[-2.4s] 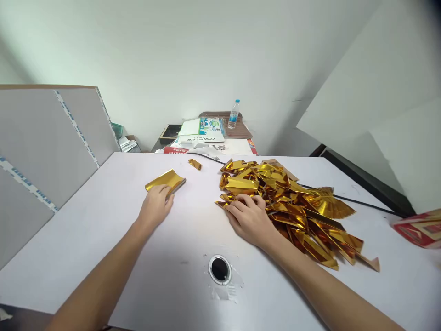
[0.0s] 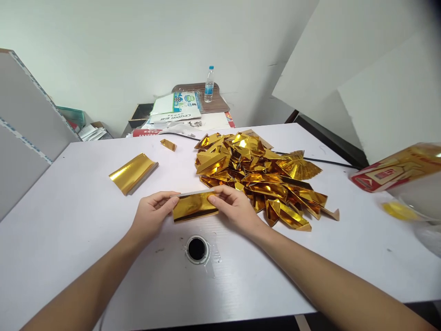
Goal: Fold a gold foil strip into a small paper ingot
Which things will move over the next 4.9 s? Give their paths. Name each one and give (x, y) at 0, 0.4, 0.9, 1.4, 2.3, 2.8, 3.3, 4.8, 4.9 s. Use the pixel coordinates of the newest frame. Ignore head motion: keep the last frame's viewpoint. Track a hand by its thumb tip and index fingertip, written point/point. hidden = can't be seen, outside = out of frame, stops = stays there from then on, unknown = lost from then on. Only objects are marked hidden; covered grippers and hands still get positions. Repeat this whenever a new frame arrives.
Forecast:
left hand: (179, 197)/(179, 198) (182, 200)/(177, 199) (179, 198)/(177, 197) (178, 197)/(177, 197) (174, 201)/(175, 204) (175, 213)/(187, 218) (170, 222)/(187, 227) (188, 224)/(186, 222) (186, 220)/(186, 221)
right hand: (207, 197)/(205, 197) (206, 196)/(208, 198) (209, 196)/(209, 201) (207, 196)/(210, 201) (204, 198)/(207, 199) (200, 206)/(195, 211) (201, 222)/(192, 224) (198, 217)/(199, 217) (198, 215)/(200, 215)

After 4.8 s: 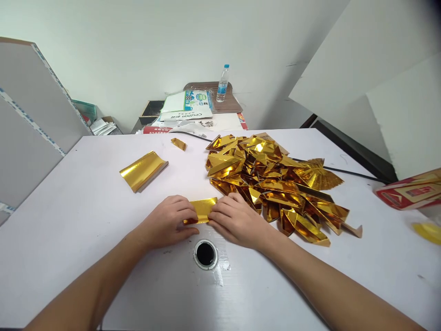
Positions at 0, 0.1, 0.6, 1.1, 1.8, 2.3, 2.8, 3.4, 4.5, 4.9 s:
left hand: (198, 227)/(196, 225) (196, 222)/(196, 223) (189, 206)/(195, 207) (200, 219)/(204, 214) (202, 224)/(204, 213) (202, 224)/(204, 213) (202, 224)/(204, 211) (201, 225)/(204, 211) (186, 217)/(184, 220) (187, 211)/(190, 213)
right hand: (209, 221)/(210, 220) (209, 218)/(210, 218) (216, 209)/(205, 208) (213, 211)/(205, 208) (207, 227)/(202, 212) (207, 226)/(203, 211) (210, 224)/(203, 211) (210, 224)/(201, 210) (218, 214)/(214, 212) (210, 209)/(205, 202)

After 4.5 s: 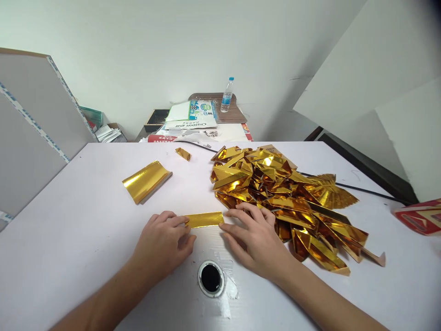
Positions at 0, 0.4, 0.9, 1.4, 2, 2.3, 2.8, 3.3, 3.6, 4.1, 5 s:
gold foil sheet with white backing: (204, 220) (204, 224) (207, 228) (207, 223) (205, 225) (205, 224) (207, 222) (208, 224) (208, 223) (207, 226) (213, 223)
left hand: (190, 233)/(188, 236) (191, 227)/(195, 229) (193, 236)/(195, 240) (191, 229)/(186, 236) (193, 226)/(189, 233) (193, 226)/(189, 233) (192, 240)/(207, 239) (173, 238)/(191, 237) (175, 237)/(192, 239) (191, 233)/(198, 222) (196, 232)/(200, 236)
right hand: (225, 232)/(220, 229) (217, 226)/(211, 217) (222, 238)/(219, 238) (222, 232)/(226, 240) (222, 227)/(223, 237) (221, 228)/(224, 236) (218, 239)/(202, 236) (229, 250)/(219, 240) (236, 234)/(236, 244) (221, 233)/(214, 218) (227, 218)/(221, 221)

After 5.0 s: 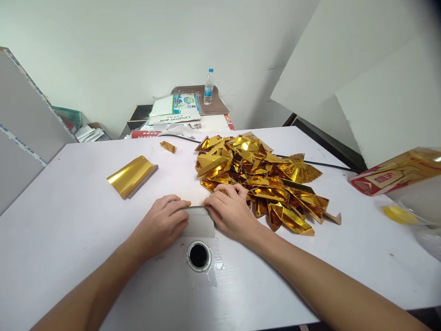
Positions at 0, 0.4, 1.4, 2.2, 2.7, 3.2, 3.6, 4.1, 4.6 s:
gold foil sheet with white backing: (198, 209) (194, 214) (191, 217) (191, 217) (190, 210) stops
left hand: (182, 219)/(187, 222) (186, 221)/(190, 218) (176, 225)/(178, 222) (183, 230)/(180, 231) (187, 226)/(195, 220) (188, 216)/(188, 223) (188, 218)/(189, 221) (185, 215)/(183, 221) (186, 215)/(181, 223)
right hand: (210, 203)/(205, 206) (203, 215)/(200, 216) (205, 224)/(203, 220) (206, 214)/(202, 215) (195, 232)/(196, 219) (194, 221)/(197, 219) (196, 218)/(199, 222) (202, 221)/(195, 220) (204, 225)/(191, 219)

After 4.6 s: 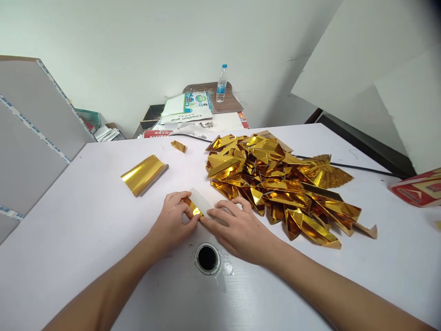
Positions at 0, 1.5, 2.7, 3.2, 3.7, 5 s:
gold foil sheet with white backing: (200, 209) (200, 210) (200, 216) (201, 219) stops
left hand: (195, 215)/(190, 222) (190, 215)/(198, 215) (203, 240)/(207, 231) (201, 239)/(205, 233) (211, 239)/(212, 216) (182, 227)/(208, 218)
right hand: (214, 226)/(200, 220) (214, 232)/(205, 223) (211, 213)/(205, 212) (214, 211)/(203, 202) (219, 212)/(203, 203) (207, 228)/(202, 203)

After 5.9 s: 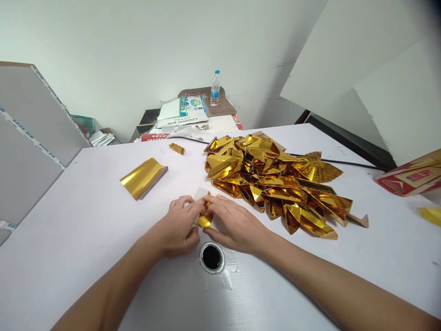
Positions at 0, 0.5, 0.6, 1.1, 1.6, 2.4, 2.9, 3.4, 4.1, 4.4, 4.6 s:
left hand: (192, 230)/(206, 221) (200, 224)/(204, 225) (199, 222)/(202, 225) (198, 219)/(194, 229) (194, 216)/(192, 224) (195, 224)/(196, 231) (190, 229)/(199, 229) (187, 229)/(198, 228) (199, 217)/(204, 206) (202, 227)/(206, 211) (204, 227)/(205, 220)
right hand: (207, 228)/(202, 211) (209, 217)/(206, 218) (207, 220)/(205, 216) (207, 216)/(209, 221) (209, 217)/(202, 217) (209, 217)/(201, 216) (212, 229)/(200, 222) (217, 220)/(207, 221) (212, 227)/(209, 225) (209, 232)/(212, 215) (211, 225)/(213, 216)

